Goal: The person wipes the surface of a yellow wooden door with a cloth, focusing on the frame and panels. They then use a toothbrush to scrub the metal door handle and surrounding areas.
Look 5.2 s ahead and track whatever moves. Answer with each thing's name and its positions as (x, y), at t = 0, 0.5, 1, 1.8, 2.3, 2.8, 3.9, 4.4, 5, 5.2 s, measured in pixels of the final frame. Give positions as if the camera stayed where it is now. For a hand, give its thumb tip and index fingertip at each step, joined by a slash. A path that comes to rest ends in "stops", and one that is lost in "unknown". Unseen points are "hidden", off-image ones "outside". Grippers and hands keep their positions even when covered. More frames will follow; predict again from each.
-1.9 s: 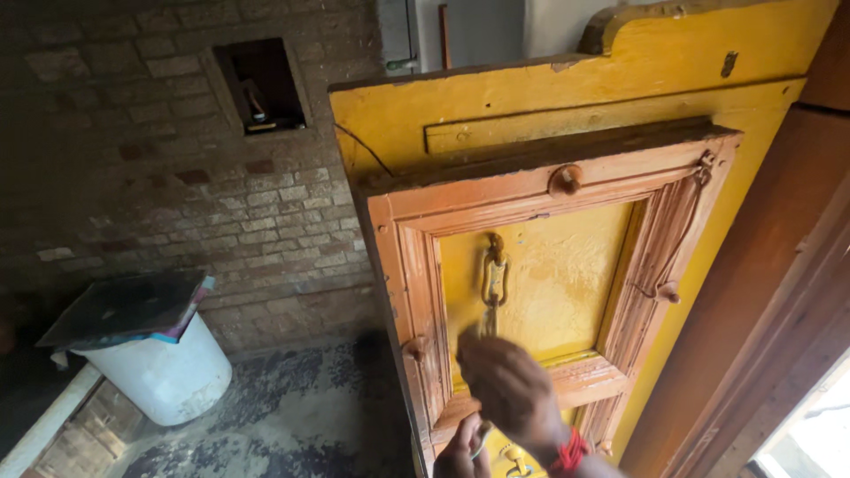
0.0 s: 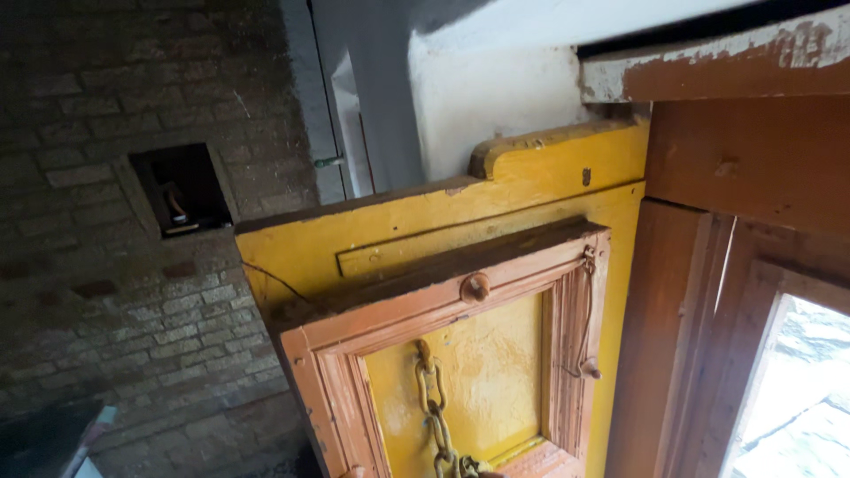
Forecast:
yellow cloth: (473, 467) (473, 469) (472, 471) (502, 455) (485, 462) outside (554, 470) (559, 462) (552, 450) (539, 440)

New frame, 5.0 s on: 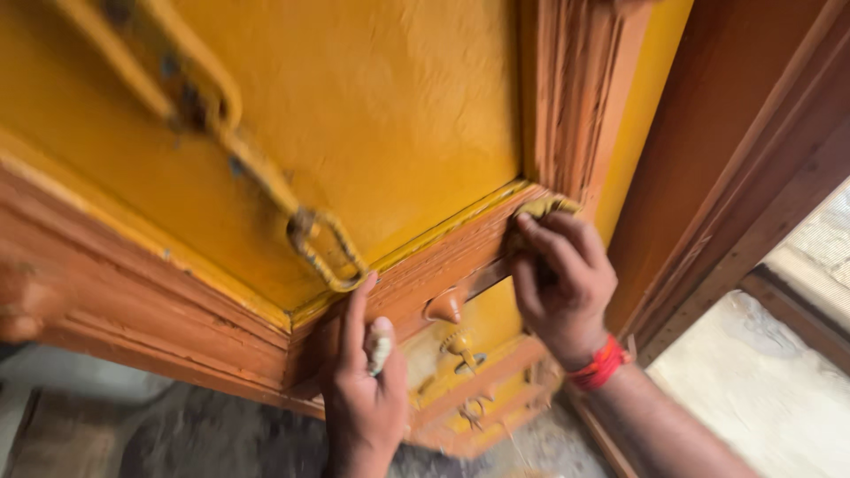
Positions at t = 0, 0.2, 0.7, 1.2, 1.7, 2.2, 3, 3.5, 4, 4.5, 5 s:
yellow cloth: (542, 211) (522, 200) (483, 252) (426, 347) (403, 367) (404, 355) (404, 349) (459, 340) (434, 354) (429, 355) (427, 351)
white and teal toothbrush: (379, 353) (342, 366) (385, 387) (367, 399) (356, 426) (357, 434) (374, 448) (394, 457) (352, 471) outside outside
left hand: (382, 331)/(368, 280) (368, 346)/(349, 282) (395, 387)/(406, 361) (375, 408)/(391, 419) (361, 440)/(380, 425) (360, 451)/(379, 441) (378, 452)/(379, 435) (416, 452)/(431, 431) outside/(390, 459) outside/(369, 465) outside/(373, 474)
right hand: (528, 249)/(528, 223) (519, 221)/(517, 203) (498, 246)/(503, 229) (430, 346)/(436, 338) (400, 369)/(404, 365) (403, 358)/(409, 350) (420, 355)/(417, 350) (456, 342)/(461, 334) (431, 358)/(437, 345) (425, 362)/(427, 348) (423, 358)/(429, 342)

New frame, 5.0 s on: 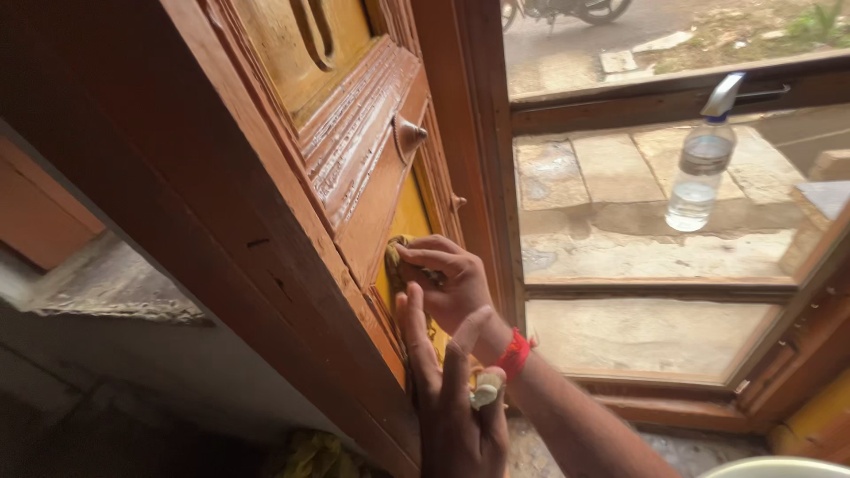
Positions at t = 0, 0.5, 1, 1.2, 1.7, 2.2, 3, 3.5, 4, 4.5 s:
yellow cloth: (400, 259) (401, 247) (401, 248) (401, 256) (395, 257) (413, 270) (427, 195) (424, 201) (422, 210) (420, 214)
white and teal toothbrush: (486, 388) (473, 356) (475, 359) (476, 363) (482, 397) (487, 374) (496, 338) (488, 331) (489, 323) (488, 330)
left hand: (488, 348)/(469, 301) (482, 335)/(450, 278) (483, 338)/(461, 281) (482, 345)/(464, 287) (499, 370)/(467, 305) (473, 346)/(432, 316) (473, 312)/(445, 302) (466, 311)/(448, 297) (470, 306)/(455, 292) (470, 310)/(454, 299)
right hand: (401, 273)/(395, 246) (407, 263)/(401, 240) (407, 269)/(401, 236) (408, 272)/(400, 240) (403, 272)/(392, 247) (419, 274)/(409, 255) (432, 205)/(424, 189) (426, 205)/(419, 189) (426, 216)/(417, 194) (428, 224)/(414, 204)

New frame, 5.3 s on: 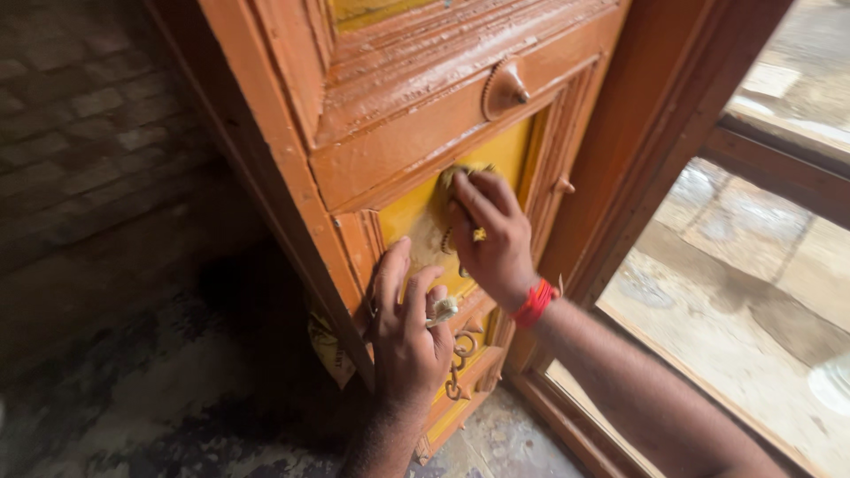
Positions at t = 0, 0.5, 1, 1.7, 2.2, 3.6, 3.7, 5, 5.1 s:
yellow cloth: (457, 186) (476, 164) (481, 176) (466, 182) (436, 145) (462, 125) (447, 135) (601, 48) outside
white and teal toothbrush: (442, 312) (448, 290) (358, 296) (330, 288) (385, 269) (350, 277) (352, 277) (362, 269) (359, 266)
left hand: (436, 287)/(434, 266) (447, 277)/(450, 261) (349, 280)/(335, 276) (319, 267)/(307, 256) (372, 270)/(345, 252) (371, 264)/(346, 257) stops
right hand: (456, 210)/(453, 178) (486, 181)/(482, 163) (485, 189)/(477, 162) (479, 197)/(475, 166) (441, 195)/(439, 141) (458, 158)/(454, 120) (436, 192)/(440, 147) (610, 64)/(625, 30) (640, 14)/outside

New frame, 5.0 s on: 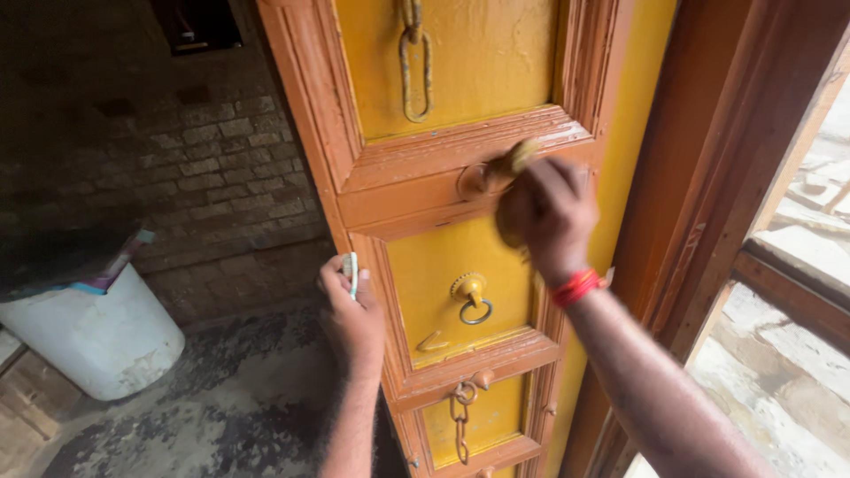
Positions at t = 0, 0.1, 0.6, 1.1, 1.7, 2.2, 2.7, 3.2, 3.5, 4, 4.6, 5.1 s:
yellow cloth: (515, 173) (563, 140) (582, 121) (534, 124) (444, 135) (397, 159) (405, 178) (364, 218) (356, 220) (372, 252) (503, 436) (460, 401)
white and teal toothbrush: (352, 275) (352, 273) (354, 269) (357, 270) (352, 267) (353, 269) (353, 269) (350, 270) (338, 272) (341, 272) (439, 449) (465, 418)
left hand: (365, 272)/(347, 259) (364, 275)/(346, 263) (366, 271)/(345, 259) (362, 273)/(346, 262) (363, 274)/(344, 263) (365, 275)/(346, 264) (365, 274)/(348, 263) (367, 276)/(349, 265) (368, 283)/(348, 269) (370, 278)/(355, 284) (432, 391)/(463, 400) (480, 413)/(494, 403)
right hand: (526, 184)/(528, 164) (563, 156)/(567, 139) (563, 149)/(553, 131) (522, 154)/(511, 136) (462, 169)/(440, 159) (411, 205)/(392, 187) (403, 217)/(385, 193) (366, 257)/(345, 232) (364, 256)/(347, 233) (379, 275)/(367, 261) (495, 409)/(497, 400) (505, 455)/(497, 436)

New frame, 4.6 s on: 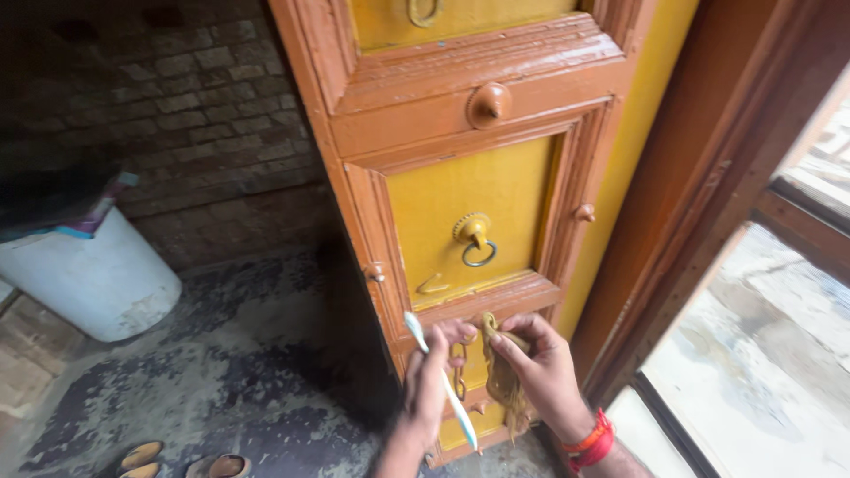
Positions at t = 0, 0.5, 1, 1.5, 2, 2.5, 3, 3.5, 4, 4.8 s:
yellow cloth: (502, 365) (459, 334) (460, 334) (449, 346) (452, 360) (436, 382) (420, 401) (411, 398) (400, 412) (391, 408)
white and teal toothbrush: (440, 378) (465, 350) (494, 359) (491, 361) (490, 378) (484, 392) (462, 405) (452, 404) (439, 415) (428, 409)
left hand: (431, 324)/(462, 332) (479, 344)/(493, 334) (500, 340)/(474, 312) (487, 351)/(471, 315) (488, 370)/(468, 334) (479, 381)/(463, 363) (460, 393)/(453, 396) (450, 395)/(438, 387) (435, 403)/(426, 405) (424, 397)/(417, 401)
right hand: (494, 340)/(495, 332) (504, 382)/(496, 365) (503, 384)/(495, 377) (506, 386)/(488, 395) (508, 404)/(491, 414) (502, 417)/(483, 427) (483, 431)/(467, 446) (474, 431)/(461, 448) (459, 436)/(448, 454) (450, 430)/(439, 446)

